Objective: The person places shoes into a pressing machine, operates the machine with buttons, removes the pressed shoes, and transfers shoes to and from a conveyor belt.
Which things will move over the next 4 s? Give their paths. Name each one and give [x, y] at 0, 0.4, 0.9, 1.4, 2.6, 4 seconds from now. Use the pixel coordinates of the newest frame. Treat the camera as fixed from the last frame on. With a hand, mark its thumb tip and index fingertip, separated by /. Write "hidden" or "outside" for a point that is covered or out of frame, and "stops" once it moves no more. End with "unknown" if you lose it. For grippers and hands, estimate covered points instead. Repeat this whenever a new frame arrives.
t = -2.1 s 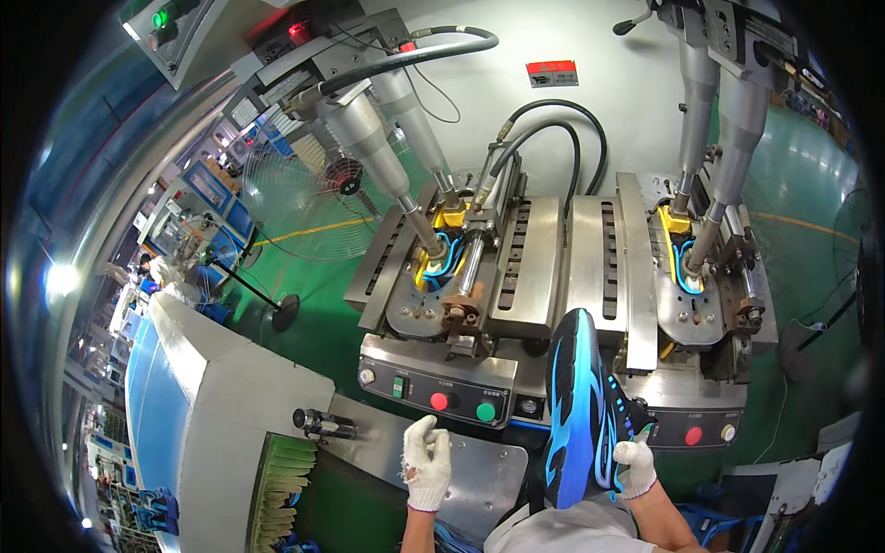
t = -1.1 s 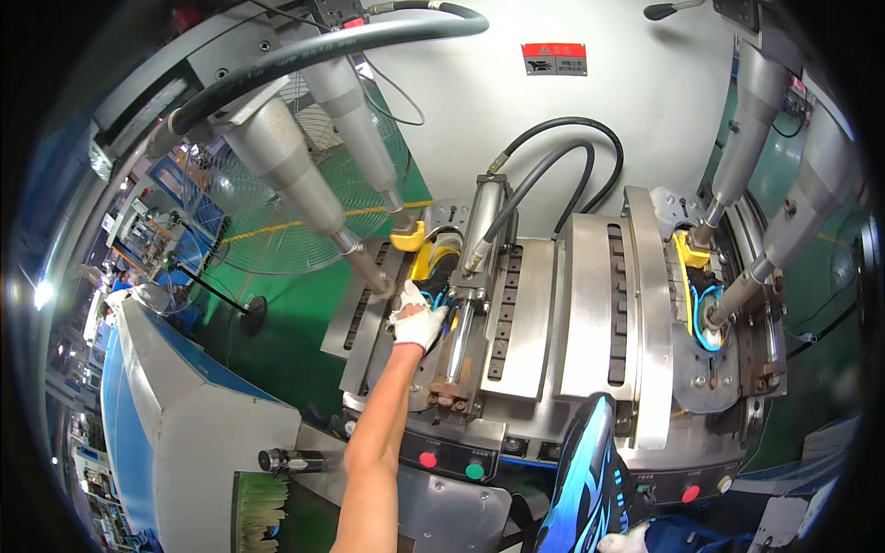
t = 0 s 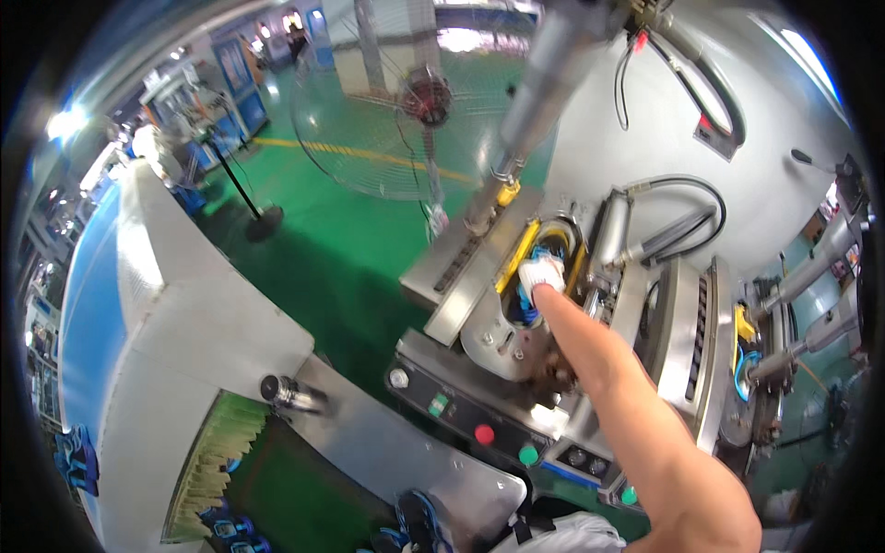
black and blue sneaker: [539, 283] [568, 253] [526, 274] stops
black and blue sneaker: [419, 523] [420, 509] [402, 544] stops
black and blue sneaker: [745, 373] [745, 373] [745, 373] [745, 373] [745, 373] [440, 521]
black and blue sneaker: hidden [277, 534] [277, 534] outside [635, 538] [684, 380]
left hand: [441, 544]/[411, 544] [447, 520]/[417, 524] outside outside [704, 419]/[689, 388] [441, 534]/[407, 533]
right hand: [527, 267]/[532, 268] [550, 235]/[553, 237] [508, 457]/[520, 411] [519, 526]/[536, 487] outside [678, 368]/[686, 373]

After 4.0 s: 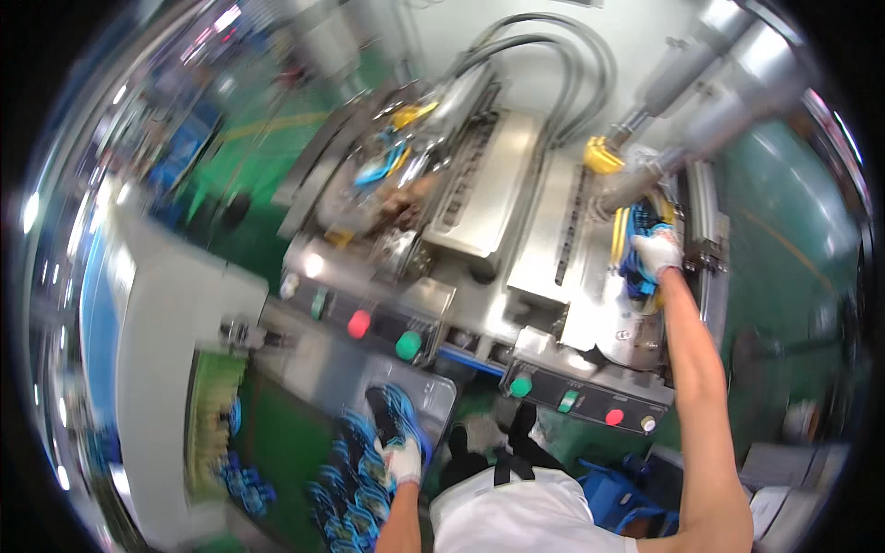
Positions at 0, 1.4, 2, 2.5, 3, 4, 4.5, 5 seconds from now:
black and blue sneaker: [359, 445] [426, 418] outside [718, 543] hidden hidden hidden hidden
black and blue sneaker: [397, 422] [463, 450] outside outside hidden hidden hidden hidden
black and blue sneaker: [642, 252] [656, 230] stops
black and blue sneaker: [252, 387] [252, 387] [252, 387] [252, 387] [252, 387] [338, 450] [441, 391] [512, 349]
left hand: [409, 438]/[381, 440] [424, 457]/[408, 455] outside/[689, 527] outside/[705, 535] [301, 440]/[299, 440] [291, 467]/[287, 465] [305, 373]/[274, 349] [328, 328]/[311, 303]
right hand: [633, 239]/[649, 246] [462, 464]/[469, 482] outside outside [550, 461]/[563, 443] [323, 479]/[315, 448] [427, 439]/[437, 411] [532, 419]/[523, 369]

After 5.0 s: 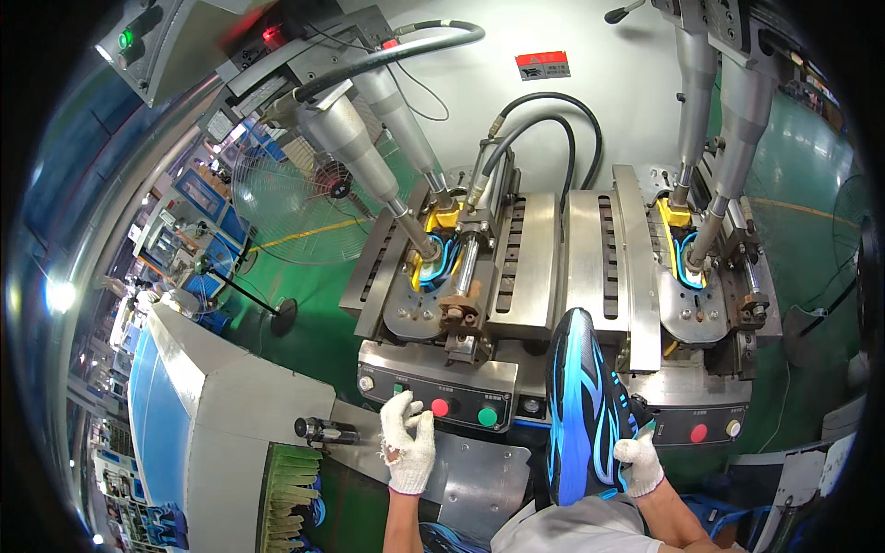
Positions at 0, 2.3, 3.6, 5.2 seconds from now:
black and blue sneaker: [438, 257] [450, 518] stops
black and blue sneaker: [687, 259] [687, 259] hidden [672, 284]
black and blue sneaker: [586, 408] [460, 275] [452, 249] [452, 249]
black and blue sneaker: outside outside outside [716, 476]
left hand: [427, 416]/[410, 396] [480, 529]/[454, 533] outside [662, 292]/[641, 280]
right hand: [621, 452]/[604, 417] [456, 278]/[466, 276] [545, 493]/[543, 452] [694, 520]/[710, 496]

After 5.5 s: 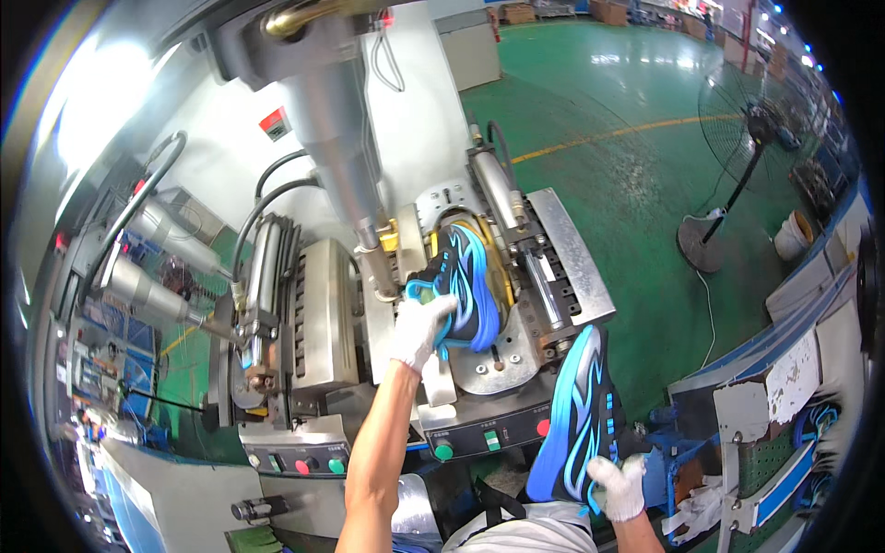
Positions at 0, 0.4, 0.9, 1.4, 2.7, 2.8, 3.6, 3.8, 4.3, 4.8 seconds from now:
black and blue sneaker: [379, 552] [379, 552] [379, 552] [379, 552] [630, 516] [689, 509] [775, 457] hidden hidden hidden
black and blue sneaker: [460, 288] [410, 492] [391, 527] [371, 537] outside outside [779, 520] hidden hidden hidden
black and blue sneaker: [584, 422] [478, 279] [479, 270] [447, 276] stops
left hand: [451, 303]/[445, 304] [413, 528]/[394, 515] [415, 532]/[394, 546] [419, 540]/[392, 547] [591, 552]/[577, 510] [650, 543]/[651, 498] [635, 493]/[632, 471] [397, 525]/[399, 523] outside outside
right hand: [590, 468]/[595, 452] [472, 274]/[490, 262] [472, 270]/[486, 266] [461, 449]/[426, 414] outside outside [682, 479]/[692, 457] [579, 490]/[581, 467] [550, 503]/[556, 486] [415, 543]/[407, 514]

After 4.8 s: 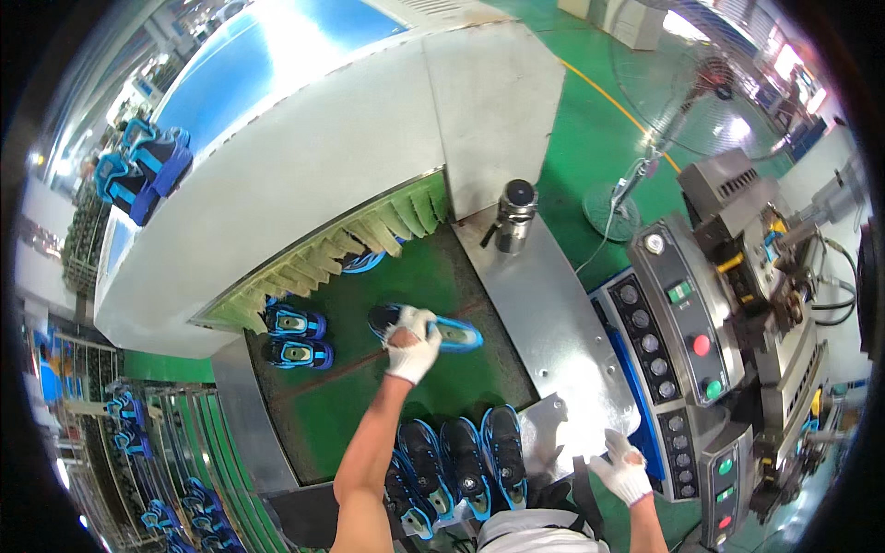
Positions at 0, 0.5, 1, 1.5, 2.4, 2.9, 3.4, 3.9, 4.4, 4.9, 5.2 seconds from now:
black and blue sneaker: [785, 266] [785, 266] [785, 266] [785, 266] [777, 253] [559, 398] [535, 404] [538, 405] [534, 408] [581, 460] [585, 517]
black and blue sneaker: [426, 329] [651, 451] [769, 474] [784, 443] [795, 391] [742, 258] [747, 251] [762, 259] stops
black and blue sneaker: [505, 453] [505, 453] [505, 453] [505, 453] [505, 453] [505, 453] [505, 453] [505, 453] [498, 429] [556, 426] [596, 488]
left hand: [434, 327]/[430, 320] [702, 455]/[719, 438] [706, 376]/[725, 354] [741, 278]/[748, 256] [752, 265]/[739, 219] [548, 428]/[526, 408] [550, 430]/[519, 424] [568, 437]/[529, 419] [519, 453]/[508, 436] [534, 438]/[534, 420] [549, 479]/[571, 461]
right hand: [590, 463]/[611, 435] [639, 483]/[646, 455] [735, 508]/[745, 466] [747, 479]/[753, 443] [762, 429]/[759, 413] [729, 253]/[730, 255] [742, 227]/[742, 230] [682, 376]/[705, 346] [521, 439]/[546, 409] [580, 476]/[602, 457] [567, 537]/[583, 534]

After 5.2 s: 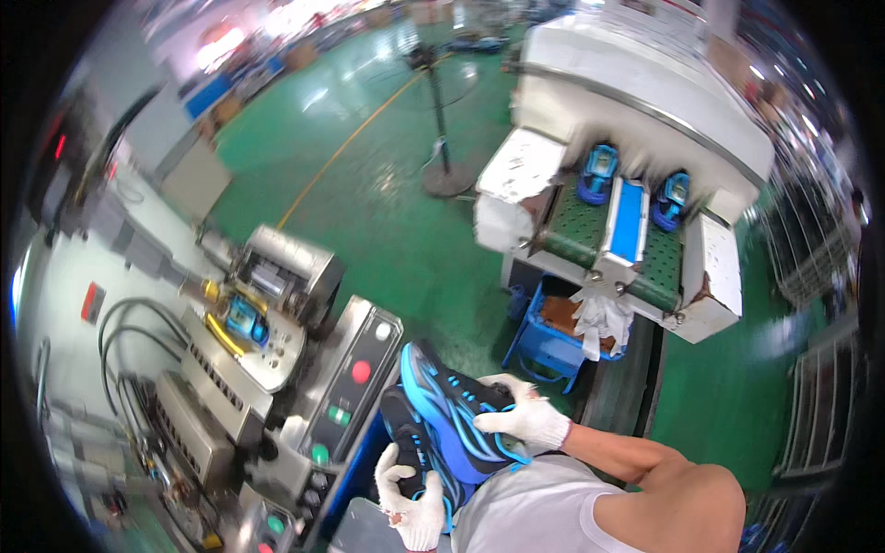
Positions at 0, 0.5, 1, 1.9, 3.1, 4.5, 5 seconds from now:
black and blue sneaker: [456, 412] [676, 275] [690, 235] [690, 235] [690, 235] hidden hidden
black and blue sneaker: [243, 318] [243, 318] [243, 318] [243, 318] [243, 318] [397, 548] outside
black and blue sneaker: outside outside outside outside [411, 459] [292, 313] [264, 290]
black and blue sneaker: [415, 449] [610, 225] [618, 198] [618, 198] [618, 198] hidden hidden
left hand: [434, 475]/[410, 473] [590, 249]/[586, 229] [603, 241]/[587, 193] outside [274, 522]/[223, 514] outside outside
right hand: [477, 423]/[480, 385] [676, 285]/[697, 273] [673, 240]/[701, 224] [460, 422]/[457, 402] [384, 504]/[382, 480] [260, 324]/[269, 316] [250, 308]/[249, 285]

